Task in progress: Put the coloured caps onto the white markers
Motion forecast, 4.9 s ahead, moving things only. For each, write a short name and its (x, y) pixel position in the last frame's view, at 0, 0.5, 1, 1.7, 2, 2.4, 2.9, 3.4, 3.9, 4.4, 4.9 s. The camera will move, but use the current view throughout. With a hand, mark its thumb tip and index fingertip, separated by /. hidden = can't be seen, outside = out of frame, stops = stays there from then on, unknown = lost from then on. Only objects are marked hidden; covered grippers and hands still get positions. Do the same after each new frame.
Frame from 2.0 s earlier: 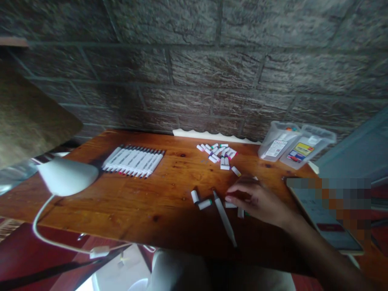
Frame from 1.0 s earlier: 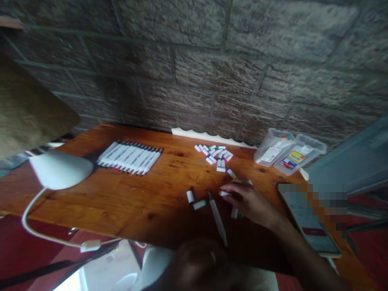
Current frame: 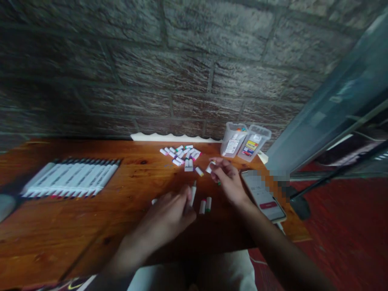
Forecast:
white dual-tip marker: (191, 202) (187, 162) (174, 176) (178, 180) (174, 178) (173, 179) (160, 153) (174, 166) (193, 157) (209, 158) (209, 168)
white marker cap: (212, 165) (208, 145) (197, 158) (198, 153) (199, 154) (197, 158) (190, 172) (188, 173) stops
white cap with dark end: (154, 202) (154, 202) (154, 202) (154, 202) (154, 202) (154, 202) (154, 202) (154, 202) (154, 202) (181, 163) (179, 171)
left hand: (191, 207)/(191, 202) (187, 164)/(191, 161) (177, 172)/(182, 177) (177, 178)/(185, 180) (175, 181)/(176, 181) (175, 186)/(173, 179) (160, 151)/(164, 150) (176, 165)/(178, 162) (163, 193)/(145, 205) (181, 169)/(181, 172) (180, 173)/(183, 168)
right hand: (210, 163)/(209, 161) (210, 142)/(210, 139) (197, 158)/(196, 153) (197, 156)/(196, 150) (200, 154)/(198, 152) (199, 157)/(196, 151) (188, 170)/(192, 173) (181, 177)/(179, 175) (189, 165)/(189, 163) (195, 161)/(198, 164) (193, 168)/(193, 164)

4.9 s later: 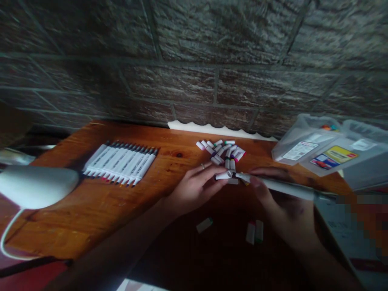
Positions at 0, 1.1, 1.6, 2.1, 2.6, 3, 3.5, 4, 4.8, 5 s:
white dual-tip marker: (280, 187) (276, 189) (302, 173) (282, 185) (291, 180) (275, 171) (278, 186) (270, 205) (275, 205) (270, 206)
white cap with dark end: (223, 175) (224, 176) (222, 171) (222, 176) (223, 176) (220, 179) (223, 181) (221, 182) (221, 187) (219, 184)
left hand: (226, 181)/(229, 173) (225, 182)/(230, 174) (223, 178)/(227, 170) (224, 181)/(224, 174) (223, 181)/(227, 176) (225, 182)/(225, 177) (228, 184)/(229, 177) (224, 183)/(225, 185) (223, 185)/(224, 188) (222, 184)/(223, 187)
right hand: (251, 181)/(251, 174) (245, 185)/(243, 177) (264, 168)/(264, 161) (253, 180)/(251, 173) (254, 175)/(255, 174) (260, 164)/(254, 173) (250, 184)/(249, 181) (238, 198)/(236, 188) (241, 198)/(239, 192) (237, 201)/(233, 191)

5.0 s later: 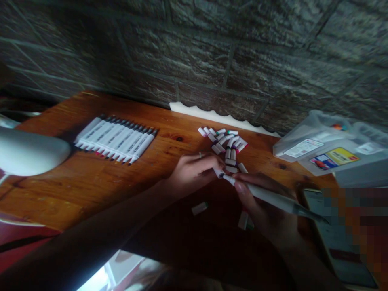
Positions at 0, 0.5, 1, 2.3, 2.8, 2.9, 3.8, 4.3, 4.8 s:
white dual-tip marker: (269, 197) (278, 197) (269, 204) (276, 186) (279, 185) (278, 184) (310, 166) (297, 166) (300, 181)
white cap with dark end: (219, 172) (219, 171) (221, 175) (224, 165) (225, 163) (225, 163) (218, 171) (221, 170) (221, 170)
white cap with green end: (199, 208) (199, 208) (199, 208) (199, 208) (199, 208) (199, 208) (199, 208) (200, 208) (233, 152)
left hand: (222, 172)/(222, 175) (224, 171)/(221, 173) (220, 175)/(222, 179) (224, 170)/(226, 162) (227, 169)/(234, 161) (227, 169)/(235, 162) (220, 171)/(224, 168) (204, 211)/(204, 205) (241, 144)/(239, 143)
right hand: (235, 190)/(233, 179) (242, 189)/(242, 191) (236, 191)/(236, 183) (249, 179)/(253, 171) (254, 179)/(250, 174) (253, 178)/(249, 173) (284, 159)/(279, 152) (273, 158)/(267, 155) (276, 168)/(268, 161)

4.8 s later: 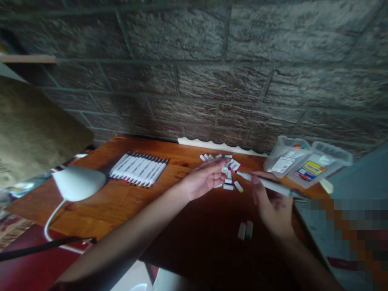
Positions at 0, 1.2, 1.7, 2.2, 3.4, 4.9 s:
white dual-tip marker: (271, 186) (256, 192) (266, 184) (257, 193) (261, 187) (251, 197)
white cap with green end: (224, 170) (221, 176) (221, 175) (223, 178) (219, 180) (218, 181)
left hand: (227, 163)/(229, 163) (223, 172)/(222, 179) (222, 170)/(221, 177) (224, 172)/(223, 179) (220, 166)/(213, 192) (220, 168)/(216, 188)
right hand: (252, 178)/(250, 174) (236, 189)/(235, 180) (245, 181)/(245, 175) (236, 188)/(235, 181) (242, 185)/(241, 178) (234, 190)/(232, 186)

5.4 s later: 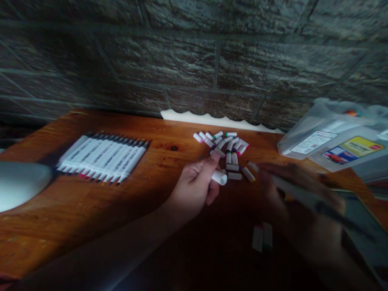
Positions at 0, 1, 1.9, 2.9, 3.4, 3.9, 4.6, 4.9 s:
white dual-tip marker: (300, 195) (303, 176) (316, 167) (312, 180) (321, 158) (321, 155) (328, 166) (323, 173)
white cap with green end: (219, 177) (237, 182) (239, 197) (235, 178) (224, 173) (227, 175) hidden hidden
white cap with green end: (267, 237) (267, 237) (267, 237) (267, 237) (267, 237) (267, 237) (235, 169) (237, 174)
left hand: (222, 154)/(216, 188) (245, 187)/(247, 178) (236, 199)/(243, 194) (239, 186)/(239, 178) (240, 196)/(237, 187) (283, 245)/(262, 215) (242, 178)/(234, 166) (246, 182)/(235, 172)
right hand: (262, 177)/(260, 169) (272, 172)/(269, 156) (289, 161)/(275, 172) (275, 174)/(273, 165) (293, 149)/(284, 151) (301, 145)/(286, 148) (305, 157)/(286, 149) (291, 166)/(282, 160)

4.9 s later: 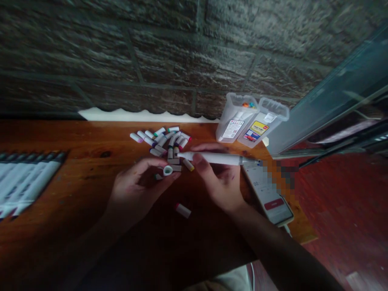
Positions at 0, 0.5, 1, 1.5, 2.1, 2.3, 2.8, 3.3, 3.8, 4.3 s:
white dual-tip marker: (216, 158) (224, 162) (215, 171) (210, 172) (221, 166) (215, 173) (223, 160) (218, 159) (218, 158) (220, 151)
white cap with green end: (168, 171) (171, 172) (169, 172) (169, 173) (168, 171) (168, 171) (171, 172) (170, 179) stops
left hand: (178, 176)/(170, 169) (178, 176)/(175, 169) (177, 176)/(178, 169) (177, 176)/(178, 170) (177, 176)/(177, 169) (177, 176)/(178, 170) (179, 180)/(181, 175) (182, 190)/(178, 178) (183, 192)/(176, 181) (181, 184)/(176, 178)
right hand: (192, 158)/(193, 153) (195, 158)/(198, 160) (186, 173)/(186, 167) (184, 173)/(186, 166) (192, 166)/(193, 161) (184, 175)/(183, 169) (196, 157)/(198, 149) (195, 160)/(199, 149) (194, 160)/(199, 150) (200, 152)/(203, 153)

